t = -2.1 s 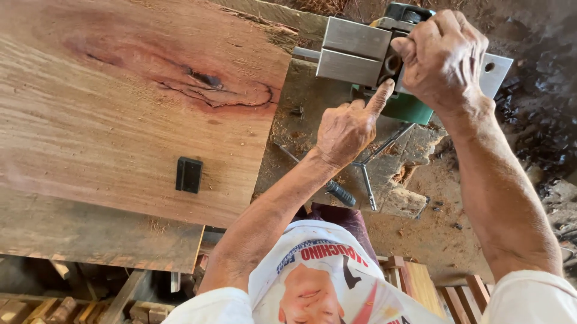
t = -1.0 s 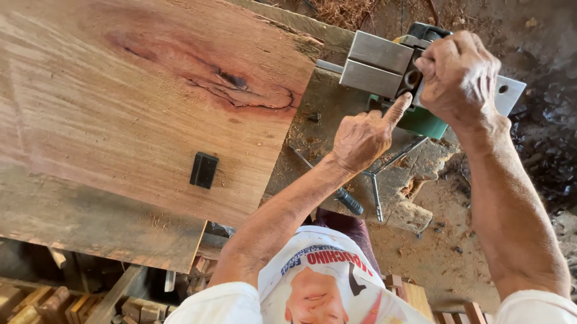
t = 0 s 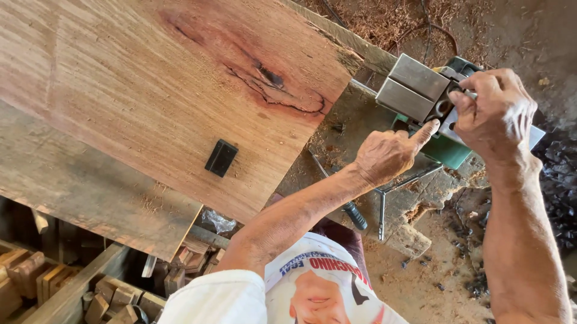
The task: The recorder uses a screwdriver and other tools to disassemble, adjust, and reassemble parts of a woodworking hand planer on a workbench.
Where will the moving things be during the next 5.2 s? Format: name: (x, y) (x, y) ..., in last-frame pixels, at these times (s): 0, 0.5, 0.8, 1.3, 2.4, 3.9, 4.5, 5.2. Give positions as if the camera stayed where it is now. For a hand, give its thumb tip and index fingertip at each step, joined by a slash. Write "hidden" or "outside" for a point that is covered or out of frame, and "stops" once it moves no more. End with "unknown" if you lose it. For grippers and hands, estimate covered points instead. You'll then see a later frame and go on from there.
right hand: (461, 92)/(470, 96) (458, 93)/(470, 98) (451, 85)/(469, 92) (458, 86)/(469, 95) (462, 92)/(468, 98) (458, 92)/(468, 96) (467, 87)/(472, 93) (460, 94)/(464, 99)

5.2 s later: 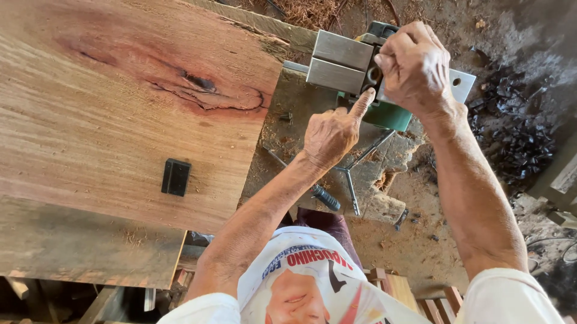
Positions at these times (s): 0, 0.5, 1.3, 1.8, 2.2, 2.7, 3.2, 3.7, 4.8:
small dark metal bolt: (286, 118) (286, 118) (286, 118) (286, 118) (286, 118) (282, 123) (321, 98) (369, 68) (367, 66)
left hand: (350, 117)/(368, 87) (348, 117)/(370, 87) (347, 116)/(369, 87) (346, 117)/(371, 88) (338, 168)/(347, 150) (303, 187)/(302, 178) (302, 152)/(298, 143) (356, 102)/(321, 83) (363, 92)/(342, 94)
right hand: (386, 54)/(391, 58) (386, 53)/(389, 53) (381, 53)/(390, 55) (385, 54)/(387, 53) (360, 106)/(350, 112) (286, 125)/(289, 119) (390, 79)/(388, 83) (380, 70)/(377, 68) (368, 69)/(376, 68)

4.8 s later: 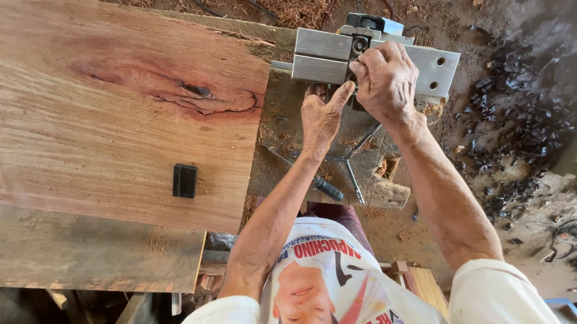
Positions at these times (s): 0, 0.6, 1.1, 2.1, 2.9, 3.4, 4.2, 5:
left hand: (353, 86)/(336, 90) (351, 85)/(336, 91) (352, 85)/(339, 90) (354, 84)/(339, 91) (353, 86)/(332, 109) (353, 86)/(339, 99) (352, 88)/(335, 101) (352, 88)/(335, 105)

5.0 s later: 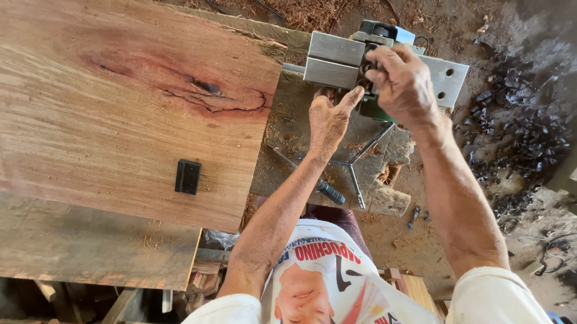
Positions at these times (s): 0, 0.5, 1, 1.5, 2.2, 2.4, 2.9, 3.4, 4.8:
left hand: (361, 90)/(343, 106) (360, 91)/(339, 112) (367, 90)/(348, 91) (365, 94)/(348, 101) (366, 94)/(349, 105) (366, 95)/(347, 115) (367, 94)/(347, 115) (366, 92)/(347, 111) (369, 81)/(343, 101)
right hand: (366, 67)/(369, 57) (363, 69)/(364, 65) (367, 66)/(368, 62) (364, 73)/(368, 68) (370, 71)/(382, 67) (371, 73)/(384, 70) (372, 72)/(377, 70) (376, 70)/(380, 64) (370, 59)/(379, 62)

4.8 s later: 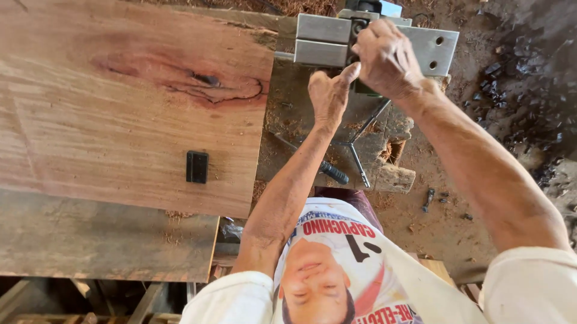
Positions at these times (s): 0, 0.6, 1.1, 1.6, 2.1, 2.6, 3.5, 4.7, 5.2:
small dark metal bolt: hidden hidden hidden hidden hidden hidden (370, 81) (350, 71) (349, 72)
left hand: (358, 68)/(337, 90) (358, 72)/(341, 90) (351, 79)/(334, 93) (361, 41)/(366, 38) (365, 41)/(358, 41) (321, 34)/(308, 50) (348, 74)/(333, 96) (347, 77)/(335, 94) (346, 78)/(342, 87)
right hand: (356, 47)/(364, 49) (358, 53)/(362, 50) (368, 45)/(375, 50) (371, 70)/(402, 24) (366, 70)/(398, 16) (373, 73)/(379, 70) (372, 82)/(373, 82) (354, 71)/(353, 64) (351, 70)/(355, 66)

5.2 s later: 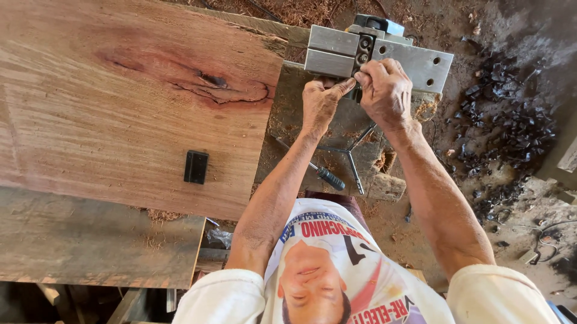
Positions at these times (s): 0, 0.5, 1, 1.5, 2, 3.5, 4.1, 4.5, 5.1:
left hand: (353, 80)/(348, 89) (353, 80)/(339, 96) (352, 79)/(344, 91) (352, 80)/(338, 99) (352, 79)/(336, 99) (353, 80)/(340, 95) (350, 81)/(340, 95) (351, 82)/(345, 90) (350, 83)/(340, 94)
right hand: (360, 72)/(364, 69) (355, 75)/(366, 74) (357, 71)/(365, 72) (357, 71)/(365, 75) (355, 71)/(365, 71) (353, 73)/(366, 75) (356, 76)/(365, 79) (356, 76)/(369, 81) (353, 79)/(367, 88)

